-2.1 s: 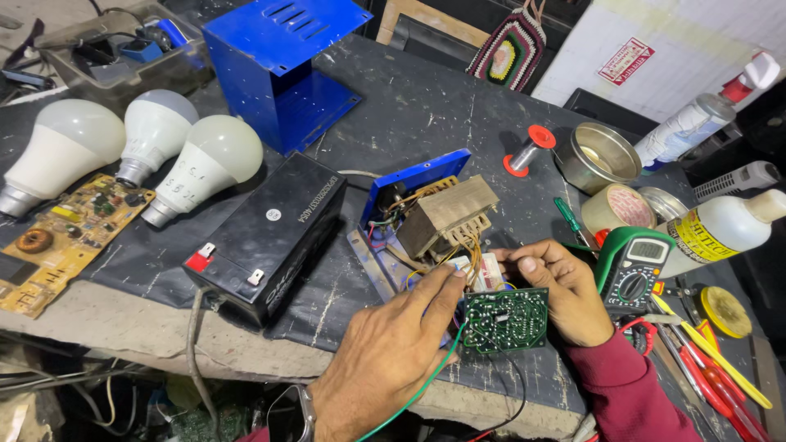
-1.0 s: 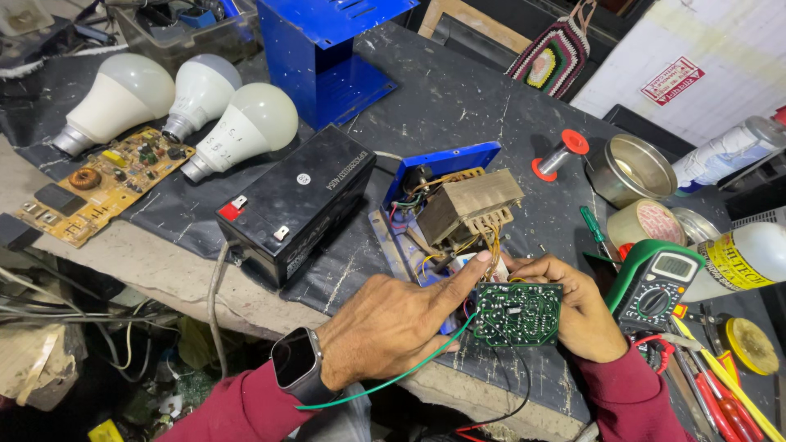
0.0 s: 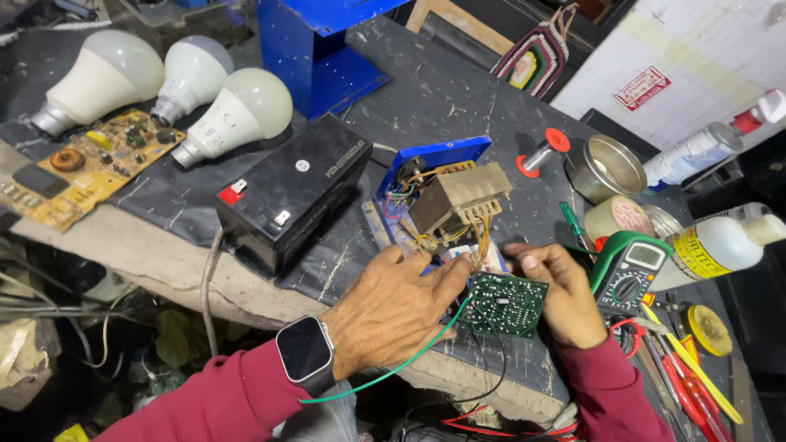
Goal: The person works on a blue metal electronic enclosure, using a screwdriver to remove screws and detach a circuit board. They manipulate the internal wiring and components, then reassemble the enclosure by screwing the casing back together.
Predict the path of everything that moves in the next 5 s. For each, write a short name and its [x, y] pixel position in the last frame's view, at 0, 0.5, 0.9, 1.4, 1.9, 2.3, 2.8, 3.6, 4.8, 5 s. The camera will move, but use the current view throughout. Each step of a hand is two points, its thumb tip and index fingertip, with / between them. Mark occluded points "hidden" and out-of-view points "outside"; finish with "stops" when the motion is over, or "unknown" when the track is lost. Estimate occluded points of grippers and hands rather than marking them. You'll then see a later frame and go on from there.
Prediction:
blue metal base with transformer and circuit board: [445, 226] [458, 224] [525, 171] [496, 154] [485, 128] [484, 122] [485, 121] [468, 123] [456, 116] [466, 119]
left hand: [451, 333]/[462, 257] [467, 312]/[510, 246] [521, 202]/[512, 94] [493, 128]/[469, 71] [480, 105]/[479, 61] [481, 76]/[480, 79] [497, 67]/[489, 77] [466, 82]/[467, 84] [450, 72]/[455, 76] [457, 80]/[459, 89]
right hand: [527, 255]/[520, 260] [542, 265]/[527, 265] [663, 211]/[649, 210] [641, 189]/[637, 174] [510, 151]/[513, 138] [490, 135]/[495, 123] [489, 138]/[494, 127] stops

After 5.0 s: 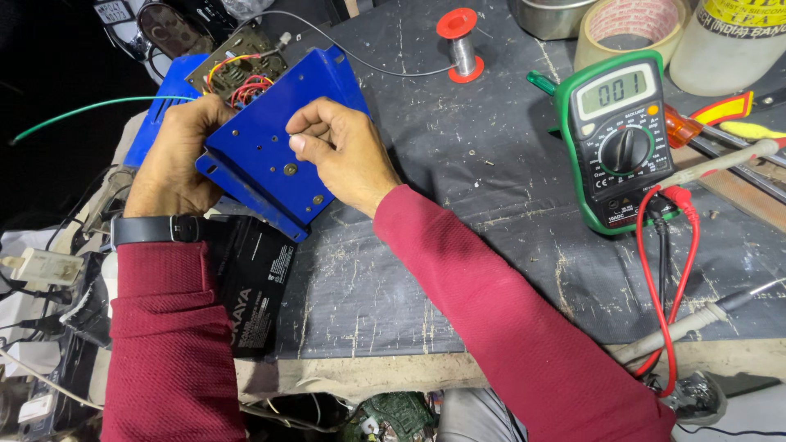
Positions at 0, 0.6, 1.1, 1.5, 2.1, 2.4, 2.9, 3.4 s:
blue metal base with transformer and circuit board: [275, 135] [279, 136] [278, 135] [266, 136] [270, 135] [272, 138] [285, 136] [295, 133]
left hand: [229, 118]/[228, 127] [237, 118]/[223, 133] [225, 116]/[227, 130] [215, 112]/[217, 133] [215, 109]/[215, 131] [220, 108]/[220, 129] [236, 106]/[238, 129] [250, 103]/[253, 121]

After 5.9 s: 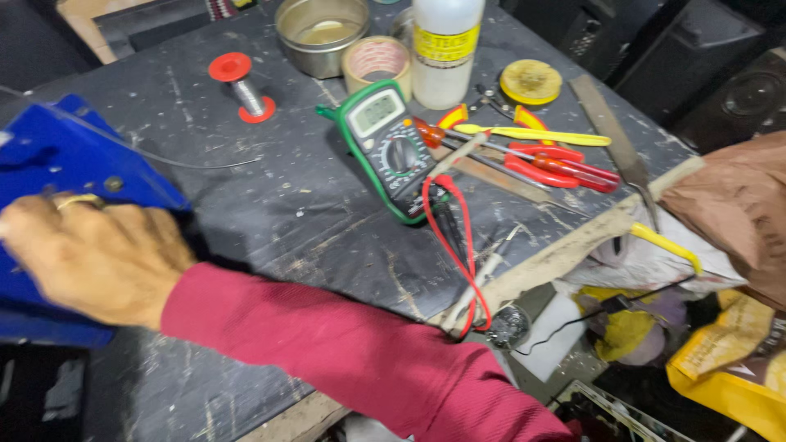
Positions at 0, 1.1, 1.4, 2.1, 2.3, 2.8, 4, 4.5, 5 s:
blue metal base with transformer and circuit board: [68, 196] [69, 202] [59, 203] [60, 200] [58, 203] [60, 204] hidden hidden [104, 224]
long red-handled screwdriver: [531, 158] [531, 158] [531, 158] [531, 158] [531, 158] [531, 158] [531, 158] [531, 158] [597, 175]
left hand: [31, 153]/[56, 177] [13, 213]/outside outside outside outside [2, 217]/outside unknown
right hand: [23, 235]/[57, 235] [15, 224]/[23, 212] [18, 221]/[29, 213] [13, 209]/[52, 218] [38, 195]/[79, 217] [15, 228]/[24, 221] [28, 255]/[72, 260] [485, 220]/[480, 206] [658, 221]/[674, 188]

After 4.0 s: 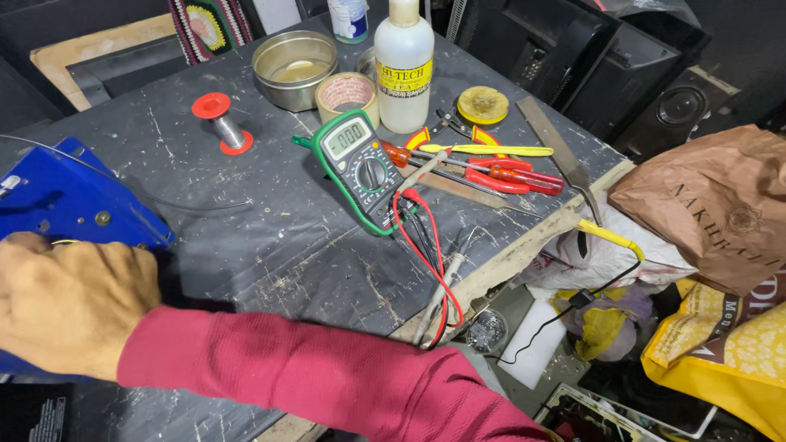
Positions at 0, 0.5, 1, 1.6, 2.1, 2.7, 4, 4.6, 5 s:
blue metal base with transformer and circuit board: hidden hidden [79, 254] [38, 250] [59, 239] [65, 234] [60, 238] [61, 238] [64, 234]
long red-handled screwdriver: [489, 171] [489, 171] [533, 188] [350, 298] [230, 294] [227, 293] [234, 285] [259, 268] [246, 278]
right hand: [4, 285]/[46, 290] [420, 223]/[417, 213] [579, 222]/[588, 194] [376, 340]/[377, 308] [212, 344]/[215, 309] [206, 343]/[212, 308] [214, 338]/[211, 302] [257, 300]/[260, 302] [244, 322]/[252, 293]

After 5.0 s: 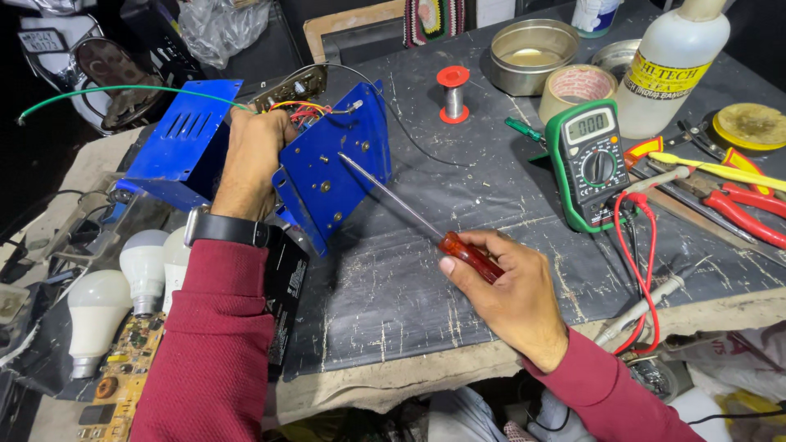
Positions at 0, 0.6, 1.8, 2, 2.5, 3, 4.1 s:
left hand: [294, 133]/[289, 144] [296, 144]/[296, 152] [291, 131]/[285, 125] [292, 129]/[277, 119] [292, 130]/[279, 120] [293, 131]/[280, 117] [295, 140]/[273, 124]
right hand: [446, 266]/[454, 244] [442, 266]/[450, 238] [445, 248]/[456, 243] [441, 247]/[457, 237] [439, 248]/[452, 230] [432, 250]/[458, 237] [440, 239]/[453, 261]

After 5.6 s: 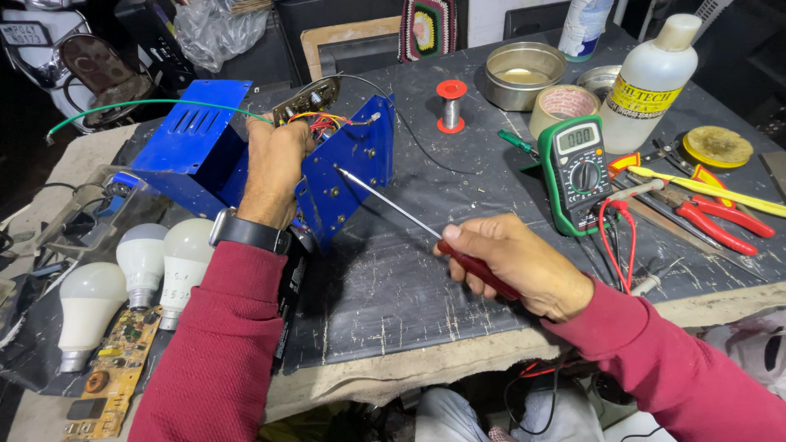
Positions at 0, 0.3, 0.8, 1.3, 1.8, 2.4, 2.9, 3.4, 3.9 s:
blue metal base with transformer and circuit board: [339, 165] [341, 166] [339, 167] [346, 171] [338, 162] [342, 165] [336, 168] [330, 173] [314, 176]
long red-handled screwdriver: [437, 237] [441, 235] [437, 241] [440, 245] [425, 245] [444, 256] [477, 241] [510, 223] [510, 223]
left hand: [305, 138]/[285, 117] [309, 138]/[287, 116] [305, 137]/[285, 123] [310, 140]/[289, 128] [310, 136]/[286, 127] [340, 155]/[300, 123] [337, 160]/[298, 125] [333, 158]/[294, 127] [331, 167]/[283, 128]
right hand: [449, 236]/[444, 258] [449, 239]/[451, 250] [450, 224]/[446, 258] [451, 237]/[448, 256] [413, 232]/[409, 239] [420, 226]/[418, 248] [449, 227]/[452, 231] [394, 220]/[399, 219] [371, 206]/[371, 219]

